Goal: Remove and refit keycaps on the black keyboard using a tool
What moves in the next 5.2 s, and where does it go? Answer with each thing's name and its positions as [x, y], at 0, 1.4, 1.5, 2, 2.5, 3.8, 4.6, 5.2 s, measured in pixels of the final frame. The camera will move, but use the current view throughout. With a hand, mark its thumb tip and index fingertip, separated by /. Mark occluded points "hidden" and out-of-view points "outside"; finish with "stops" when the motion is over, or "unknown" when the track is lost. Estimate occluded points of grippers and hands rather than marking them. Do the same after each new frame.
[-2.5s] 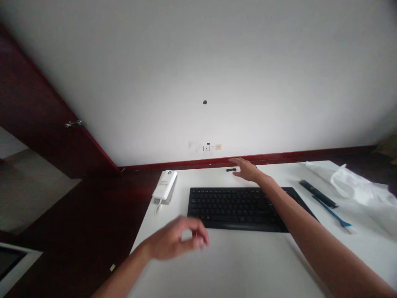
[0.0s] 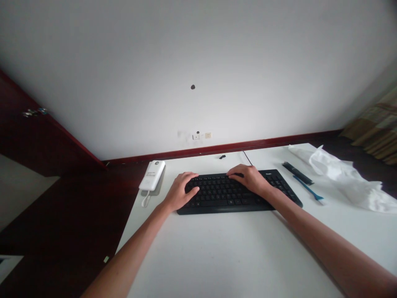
left hand: [198, 187]/[200, 176] [197, 186]/[200, 179] [198, 185]/[200, 179] [198, 185]/[202, 180] [198, 185]/[201, 179] [205, 201]/[203, 195] [199, 195]/[201, 196] [198, 197]/[202, 197]

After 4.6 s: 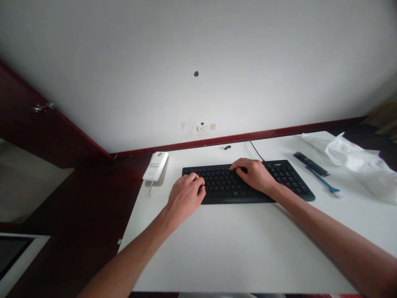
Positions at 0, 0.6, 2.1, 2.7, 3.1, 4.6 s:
small black keycap: [229, 147] [229, 147] [227, 155] hidden hidden [236, 166]
small black keycap: [226, 148] [226, 148] [223, 157] hidden hidden [216, 179]
left hand: [202, 186]/[204, 187] [201, 188]/[204, 188] [187, 168]/[191, 167] [187, 170]/[191, 169] stops
right hand: [238, 168]/[230, 170] [238, 168]/[231, 171] [223, 159]/[220, 160] [216, 184]/[207, 181] [212, 184]/[205, 186] [239, 167]/[234, 168]

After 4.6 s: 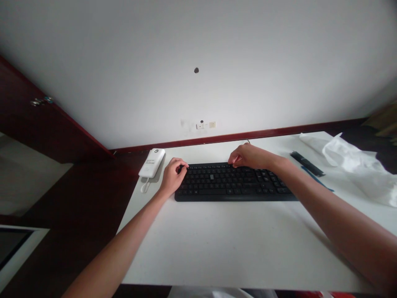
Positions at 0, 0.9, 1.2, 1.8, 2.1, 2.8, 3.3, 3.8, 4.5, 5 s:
small black keycap: [212, 176] [212, 176] [212, 176] [212, 176] [212, 176] [212, 176] [211, 177] [234, 154] [236, 163] [237, 163]
right hand: [235, 165]/[230, 166] [236, 164]/[230, 166] [236, 164]/[230, 167] [233, 167]/[232, 166] [233, 168]/[233, 166] [234, 167]/[233, 166] [216, 179]/[204, 181] [235, 156]/[230, 158] [241, 162]/[236, 164] [242, 163]/[236, 166]

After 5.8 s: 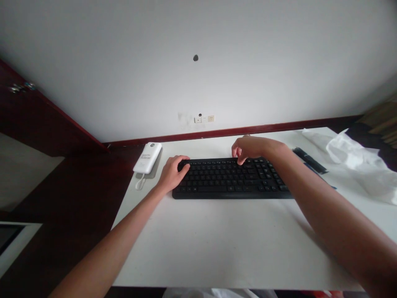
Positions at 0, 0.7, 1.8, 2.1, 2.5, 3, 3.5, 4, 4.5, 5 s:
white wiping tissue: [380, 182] [380, 182] [380, 182] [380, 182] [298, 177] [225, 172] [224, 172] [195, 171] [281, 166] [219, 168]
left hand: [188, 164]/[190, 160] [188, 164]/[190, 160] [213, 191]/[218, 169] [214, 192]/[217, 168] [202, 174]/[207, 165] [174, 153]/[178, 150] stops
right hand: [241, 162]/[235, 158] [240, 165]/[237, 160] [240, 161]/[245, 160] [266, 157]/[262, 154] unknown

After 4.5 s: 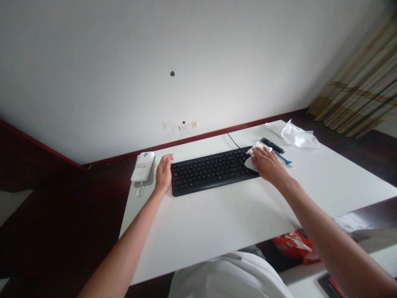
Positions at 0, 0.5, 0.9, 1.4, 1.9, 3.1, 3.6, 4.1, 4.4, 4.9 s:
white wiping tissue: [257, 156] [209, 165] [253, 161] [246, 168] [245, 167] [246, 172] [190, 185] [274, 168] [261, 154] [221, 159]
right hand: [252, 157]/[249, 149] [203, 177]/[201, 161] [246, 172]/[244, 157] [231, 181]/[235, 159] [230, 177]/[236, 155] [235, 187]/[244, 165] [177, 221]/[180, 192] [256, 175]/[265, 163] [235, 158]/[245, 149] [182, 179]/[188, 163]

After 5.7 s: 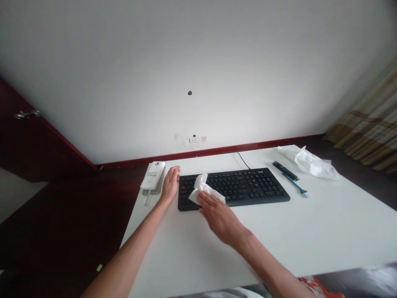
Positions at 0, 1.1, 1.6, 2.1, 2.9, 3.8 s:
white wiping tissue: [205, 191] hidden [307, 181] stops
left hand: [176, 168]/[181, 168] [195, 182]/[193, 176] [194, 180]/[191, 175] [171, 166]/[182, 165] [169, 165]/[182, 165] unknown

